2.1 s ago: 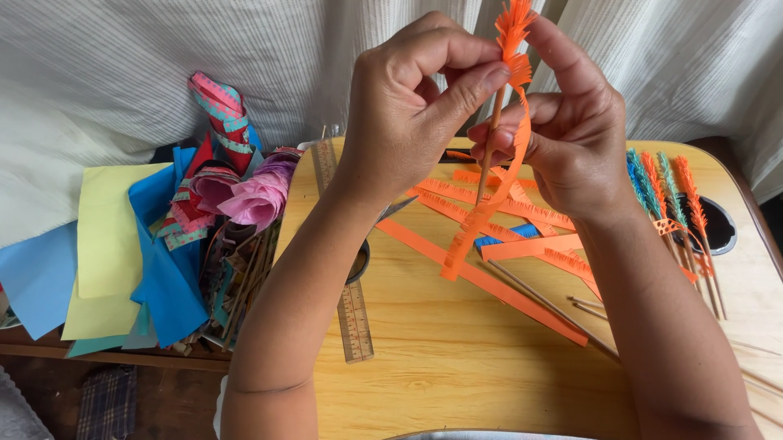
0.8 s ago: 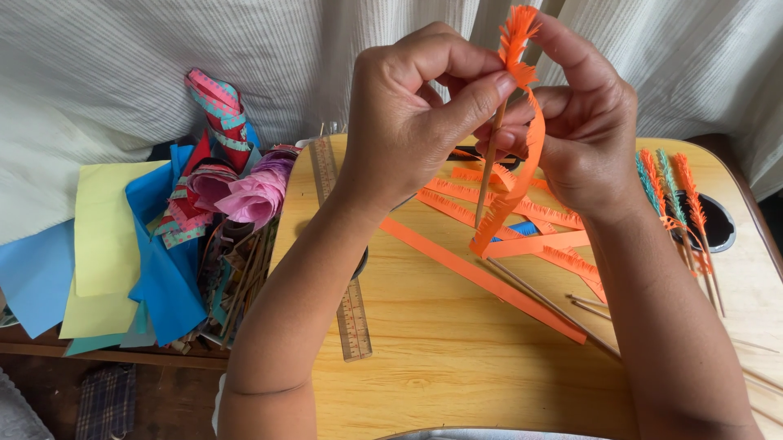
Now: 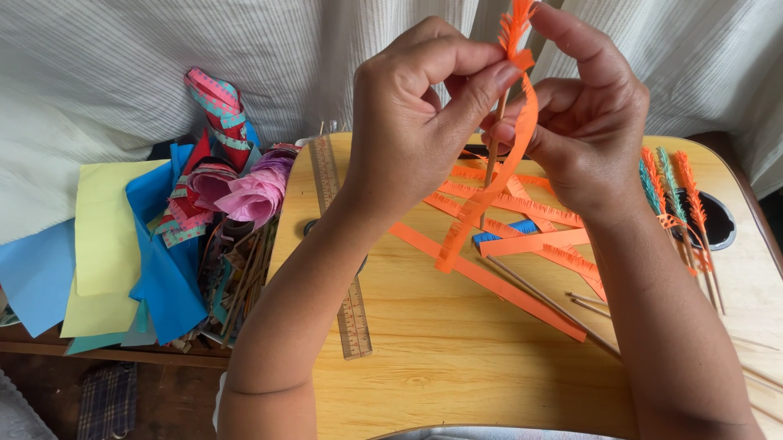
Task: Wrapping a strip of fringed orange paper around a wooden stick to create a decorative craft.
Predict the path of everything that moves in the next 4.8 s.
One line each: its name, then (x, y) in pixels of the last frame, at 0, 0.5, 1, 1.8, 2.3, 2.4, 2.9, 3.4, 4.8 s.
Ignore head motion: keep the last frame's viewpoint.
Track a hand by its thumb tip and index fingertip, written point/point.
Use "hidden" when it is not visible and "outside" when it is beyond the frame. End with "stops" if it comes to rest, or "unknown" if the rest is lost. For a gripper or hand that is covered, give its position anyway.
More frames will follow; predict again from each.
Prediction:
wooden stick with orange fringed tip: (500, 110) (494, 116) (491, 107) (490, 102) (488, 95) (483, 97) (488, 103) stops
fringed orange paper strip: (514, 159) (511, 165) (501, 143) (509, 144) (503, 144) (499, 146) (502, 149) (520, 154) (512, 153)
left hand: (509, 67)/(510, 71) (493, 63)/(486, 94) (482, 48)/(491, 50) (491, 53)/(493, 45) (479, 46)/(483, 47) (478, 44)/(485, 47) (476, 42)/(495, 28) (497, 56)/(502, 39) (483, 48)/(500, 33)
right hand: (502, 120)/(541, 16) (485, 125)/(530, 21) (501, 134)/(503, 37) (493, 117)/(532, 22) (491, 117)/(533, 46) (484, 125)/(523, 52) (482, 137)/(478, 140) (476, 138)/(478, 105) (479, 129)/(488, 124)

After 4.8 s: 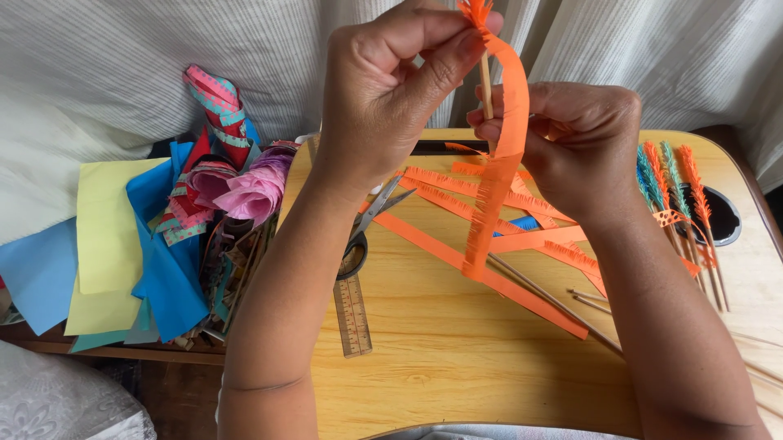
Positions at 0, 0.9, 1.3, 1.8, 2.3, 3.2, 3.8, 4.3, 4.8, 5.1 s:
wooden stick with orange fringed tip: (487, 95) (518, 76) (519, 80) (527, 78) (537, 79) (451, 168) (439, 166) (447, 169) (451, 173) (453, 173)
fringed orange paper strip: (510, 147) (561, 159) (578, 154) (563, 167) (557, 147) (474, 122) (490, 186) (493, 172) (503, 177) (497, 178)
left hand: (479, 38)/(496, 22) (510, 74)/(504, 79) (518, 93)/(522, 64) (530, 94)/(517, 76) (540, 91)/(534, 78) (461, 216)/(456, 211) (441, 212)/(443, 207) (442, 221)/(449, 210) (444, 224)/(455, 209) (444, 223)/(456, 217)
right hand: (477, 122)/(486, 117) (525, 83)/(544, 74) (547, 72)/(568, 67) (560, 65)/(578, 73) (564, 66)/(578, 74) (460, 135)/(474, 119) (456, 146)/(458, 132) (459, 141)/(460, 132) (467, 146)/(465, 137) (468, 149)/(469, 138)

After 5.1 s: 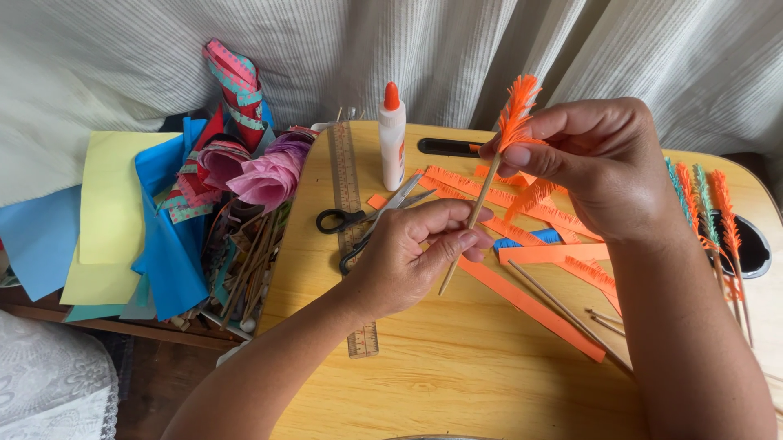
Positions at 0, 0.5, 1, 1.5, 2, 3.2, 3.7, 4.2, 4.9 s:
wooden stick with orange fringed tip: (488, 182) (493, 187) (502, 168) (501, 163) (501, 164) (505, 171) (507, 161) stops
fringed orange paper strip: (536, 192) (540, 194) (548, 181) (538, 179) stops
left hand: (474, 233)/(486, 228) (475, 236)/(503, 221) (485, 254)/(480, 246) (478, 246)/(482, 242) (477, 245)/(490, 234) (484, 253)/(506, 260) (487, 258)/(503, 240) (483, 251)/(495, 242) (486, 255)/(505, 247)
right hand: (508, 158)/(510, 147) (512, 159)/(511, 149) (518, 128)/(523, 125) (524, 132)/(521, 127) (519, 137)/(519, 133) (525, 147)/(526, 136) (518, 130)/(529, 125) (516, 136)/(519, 128) (522, 141)/(528, 130)

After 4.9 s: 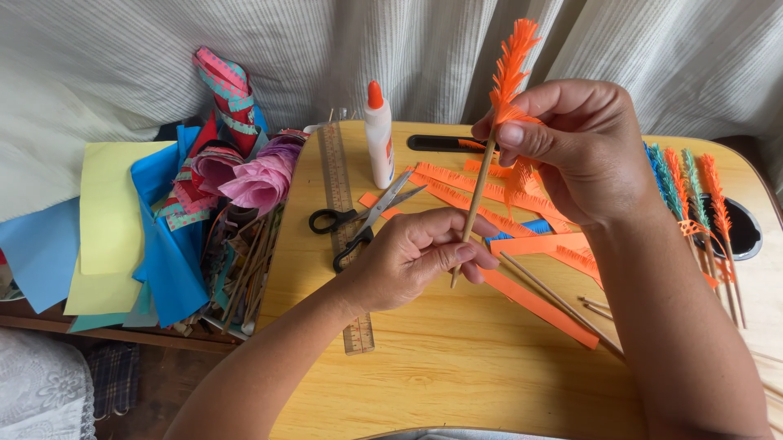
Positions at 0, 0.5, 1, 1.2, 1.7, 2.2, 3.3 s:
wooden stick with orange fringed tip: (488, 153) (491, 154) (489, 147) (488, 148) (490, 152) (491, 153) (549, 148)
fringed orange paper strip: (520, 174) (516, 175) (521, 169) (518, 170) (518, 175) (521, 175) (571, 163)
left hand: (474, 247)/(493, 238) (473, 250)/(498, 247) (476, 251)/(494, 233) (475, 248)/(493, 238) (478, 254)/(495, 248) (476, 255)/(489, 267) (442, 205)/(435, 206)
right hand: (503, 133)/(508, 121) (506, 132)/(509, 124) (493, 130)/(509, 119) (491, 133)/(504, 120) (497, 134)/(510, 127) (499, 132)/(501, 130) (561, 103)/(572, 91)

